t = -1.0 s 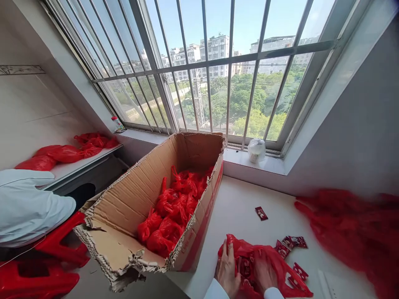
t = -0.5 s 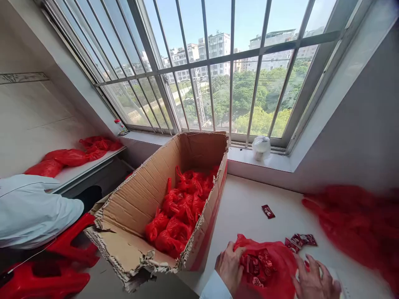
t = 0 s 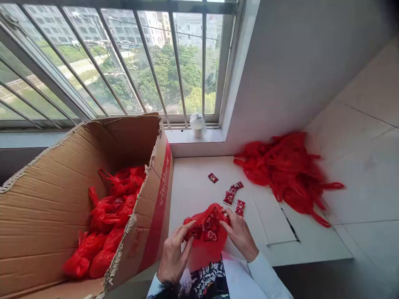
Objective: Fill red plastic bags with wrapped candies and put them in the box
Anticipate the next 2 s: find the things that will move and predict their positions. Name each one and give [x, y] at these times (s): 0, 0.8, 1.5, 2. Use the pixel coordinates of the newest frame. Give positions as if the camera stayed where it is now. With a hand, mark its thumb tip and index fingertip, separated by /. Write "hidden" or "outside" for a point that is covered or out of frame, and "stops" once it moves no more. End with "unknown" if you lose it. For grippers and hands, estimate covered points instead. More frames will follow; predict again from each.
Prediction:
red plastic bag of candies: [206, 233] [212, 230] [212, 240] [213, 240]
left hand: [191, 237]/[197, 223] [196, 254]/[189, 221] [194, 283]/[183, 248] [198, 265]/[197, 262]
right hand: [224, 222]/[219, 215] [233, 223]/[230, 207] [238, 235]/[229, 224] [239, 236]/[227, 222]

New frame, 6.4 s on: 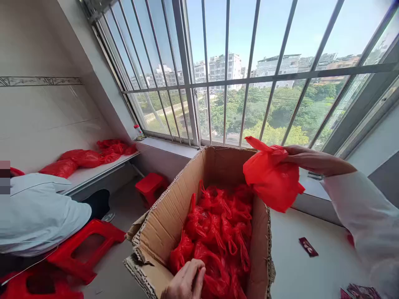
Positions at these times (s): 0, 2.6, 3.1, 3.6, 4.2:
red plastic bag of candies: hidden outside outside outside [316, 296]
right hand: [276, 157]/[271, 165] outside outside outside outside

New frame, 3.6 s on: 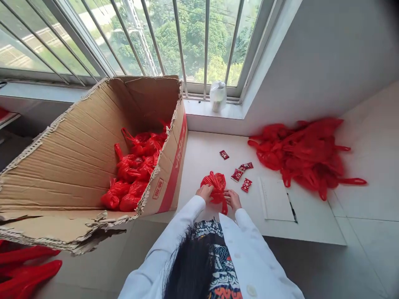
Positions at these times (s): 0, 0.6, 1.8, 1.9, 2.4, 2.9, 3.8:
left hand: [213, 196]/[212, 191] [213, 191]/[212, 189] [202, 192]/[201, 192] [202, 193]/[201, 192] [210, 186]/[211, 186] [204, 184]/[203, 184] [207, 210]/[205, 213]
right hand: [227, 193]/[224, 192] [222, 189]/[220, 189] [228, 187]/[229, 190] [228, 189]/[229, 189] [222, 185]/[217, 183] [234, 179]/[230, 177] [250, 185]/[248, 173]

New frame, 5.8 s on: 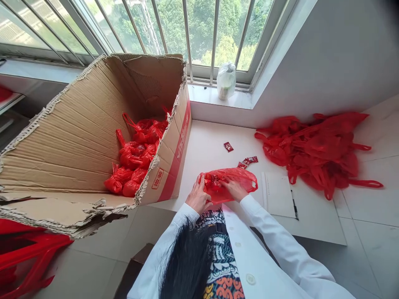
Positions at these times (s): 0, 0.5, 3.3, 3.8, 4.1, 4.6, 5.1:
left hand: [211, 204]/[209, 204] [211, 207]/[208, 205] [211, 202]/[211, 202] [209, 202]/[209, 201] [210, 202]/[211, 201] [204, 202]/[204, 203] [197, 186]/[200, 189]
right hand: [228, 185]/[219, 181] [228, 172]/[222, 169] unknown

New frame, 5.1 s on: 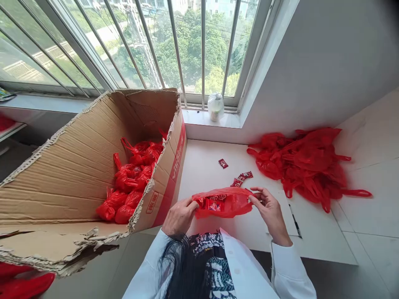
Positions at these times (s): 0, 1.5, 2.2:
red plastic bag of candies: [222, 203] [211, 209] [210, 212]
left hand: [194, 208]/[197, 211] [216, 201]/[221, 202] [213, 216]/[212, 214]
right hand: [250, 197]/[249, 191] [220, 196]/[215, 191] [215, 200]/[207, 199]

